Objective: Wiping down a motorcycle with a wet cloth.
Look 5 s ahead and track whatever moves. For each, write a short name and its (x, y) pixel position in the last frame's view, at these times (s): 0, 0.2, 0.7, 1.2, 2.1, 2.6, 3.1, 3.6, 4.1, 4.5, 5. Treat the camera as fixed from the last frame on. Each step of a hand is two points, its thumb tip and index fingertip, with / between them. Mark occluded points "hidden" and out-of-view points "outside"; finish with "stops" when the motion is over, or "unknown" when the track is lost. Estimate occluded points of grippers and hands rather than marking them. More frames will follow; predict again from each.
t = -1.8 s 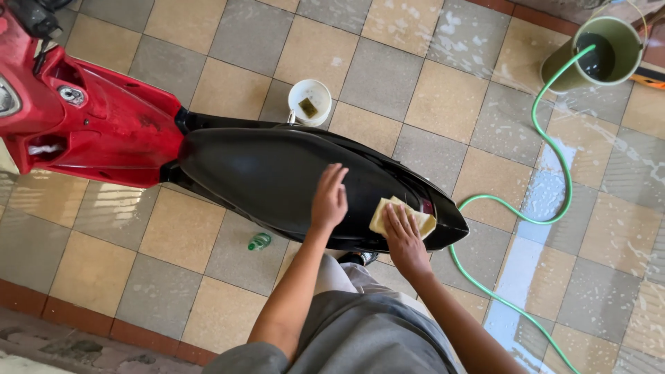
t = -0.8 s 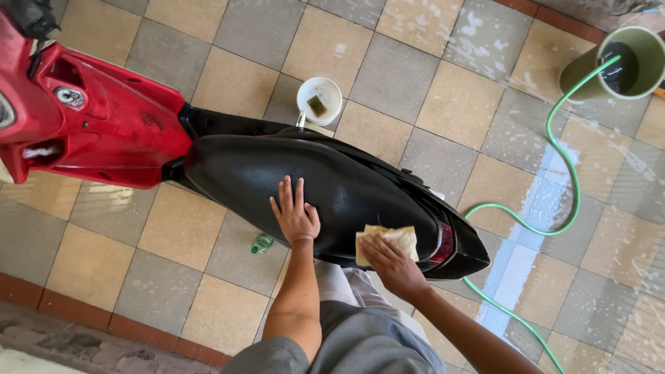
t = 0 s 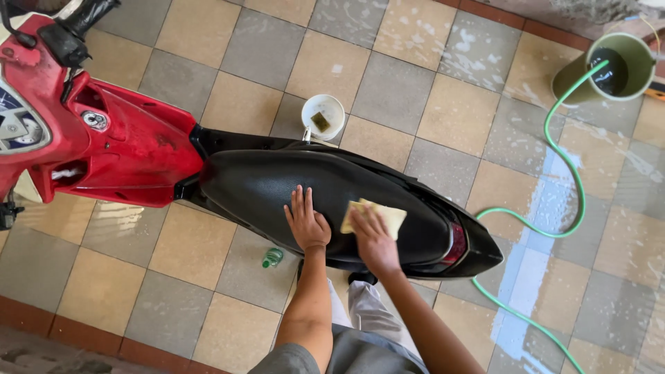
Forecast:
yellow cloth: (374, 219) (404, 243) (368, 233) (333, 169) (383, 298) (346, 270) (366, 274) (300, 261) (380, 274) (351, 271) (406, 278)
left hand: (315, 212)/(307, 187) (314, 212)/(307, 188) (294, 201)/(284, 178) (288, 202)/(286, 177) (296, 209)/(295, 185) (339, 261)/(355, 241) (334, 256)/(349, 238) stops
right hand: (361, 233)/(352, 215) (389, 258)/(386, 244) (354, 238)/(357, 227) (315, 156)/(323, 148) (397, 305)/(397, 299) (337, 271)/(353, 272) (363, 274)/(374, 278) (296, 261)/(305, 264) (381, 274)/(391, 274) (349, 273)/(366, 278) (406, 279)/(419, 278)

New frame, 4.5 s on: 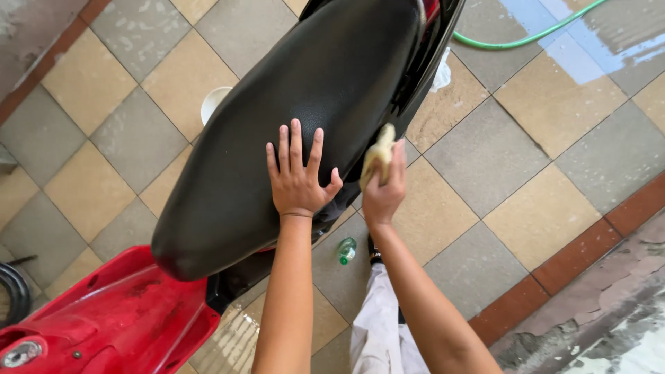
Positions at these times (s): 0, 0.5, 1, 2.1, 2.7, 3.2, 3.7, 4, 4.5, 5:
yellow cloth: (378, 157) (434, 90) (338, 214) (336, 218) (320, 231) (386, 155) (345, 214) (378, 163) (334, 232) (336, 248)
left hand: (335, 165)/(320, 128) (333, 165)/(318, 129) (330, 166)/(317, 130) (295, 226)/(283, 189) (294, 222)/(279, 187) (295, 221)/(282, 186) (293, 220)/(281, 186) (293, 220)/(281, 187) (294, 221)/(280, 188) (296, 224)/(281, 192)
right hand: (380, 160)/(398, 140) (435, 91)/(444, 71) (329, 226)/(333, 210) (336, 216)/(347, 209) (317, 229)/(326, 223) (390, 148)/(393, 143) (346, 209)/(351, 206) (381, 154)/(393, 148) (333, 231)/(347, 224) (336, 248)/(347, 240)

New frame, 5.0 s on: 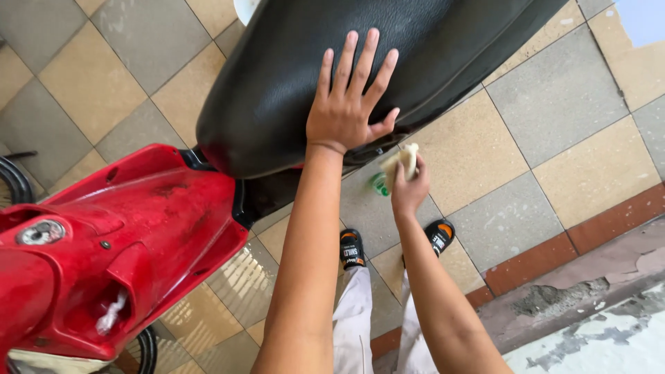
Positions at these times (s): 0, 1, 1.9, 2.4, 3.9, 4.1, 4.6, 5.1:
yellow cloth: (400, 163) (404, 148) (389, 161) (389, 156) outside outside outside outside
left hand: (398, 104)/(394, 50) (343, 137)/(336, 98) (345, 136)/(335, 95) (346, 138)/(334, 98) outside outside outside outside
right hand: (401, 163)/(414, 155) (411, 145)/(416, 149) (392, 164)/(395, 151) (385, 160)/(387, 145) outside outside unknown

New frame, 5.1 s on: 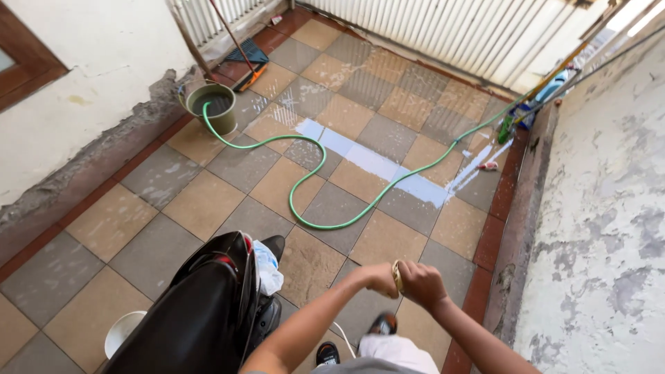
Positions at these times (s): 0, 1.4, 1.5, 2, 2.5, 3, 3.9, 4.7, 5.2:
yellow cloth: (397, 276) (475, 108) (477, 103) (496, 67) (538, 35) (550, 25) (538, 19) (549, 34) (553, 35)
pink tap handle: hidden hidden hidden hidden hidden hidden (596, 18) (583, 47) (581, 51)
left hand: (392, 296)/(386, 291) (471, 108)/(467, 109) (467, 102)/(464, 106) (485, 67)/(483, 67) (532, 36)/(535, 28) (543, 24)/(544, 24) (539, 15)/(535, 18) (550, 32)/(544, 34) (554, 33)/(549, 35)
right hand: (400, 270)/(404, 269) (484, 102)/(485, 102) (488, 94)/(487, 95) (505, 63)/(505, 63) (539, 38)/(534, 37) (554, 25)/(558, 22) (589, 40)/(587, 45) (567, 61)/(565, 70) (571, 70)/(570, 72)

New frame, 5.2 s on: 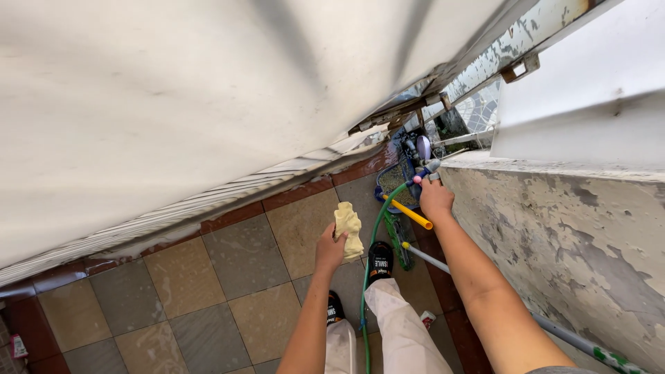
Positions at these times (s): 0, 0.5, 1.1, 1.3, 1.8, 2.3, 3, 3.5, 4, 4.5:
yellow cloth: (348, 230) (321, 246) outside outside outside outside outside outside outside outside
pink tap handle: (419, 180) (410, 203) (353, 315) hidden hidden hidden hidden hidden hidden hidden
left hand: (346, 233)/(340, 225) (314, 256)/(310, 242) outside/(206, 371) outside outside outside outside outside outside outside
right hand: (426, 189)/(426, 184) (425, 194)/(430, 185) (226, 368)/(231, 360) outside outside outside outside outside outside outside

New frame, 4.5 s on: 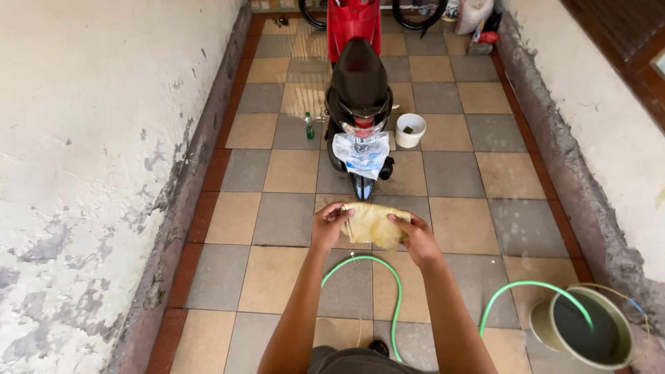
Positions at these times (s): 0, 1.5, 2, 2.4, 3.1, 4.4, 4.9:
yellow cloth: (374, 224) (413, 100) (396, 84) (395, 98) (398, 92) (397, 86) (395, 84)
left hand: (352, 212)/(350, 205) (384, 94)/(379, 90) (386, 83)/(373, 73) (387, 73)/(371, 65) (387, 77)/(371, 70) stops
right hand: (394, 216)/(391, 214) (419, 96)/(412, 102) (397, 81)/(395, 86) (396, 90)/(396, 93) (400, 85)/(403, 92) (397, 92)/(394, 84) (399, 93)/(397, 79)

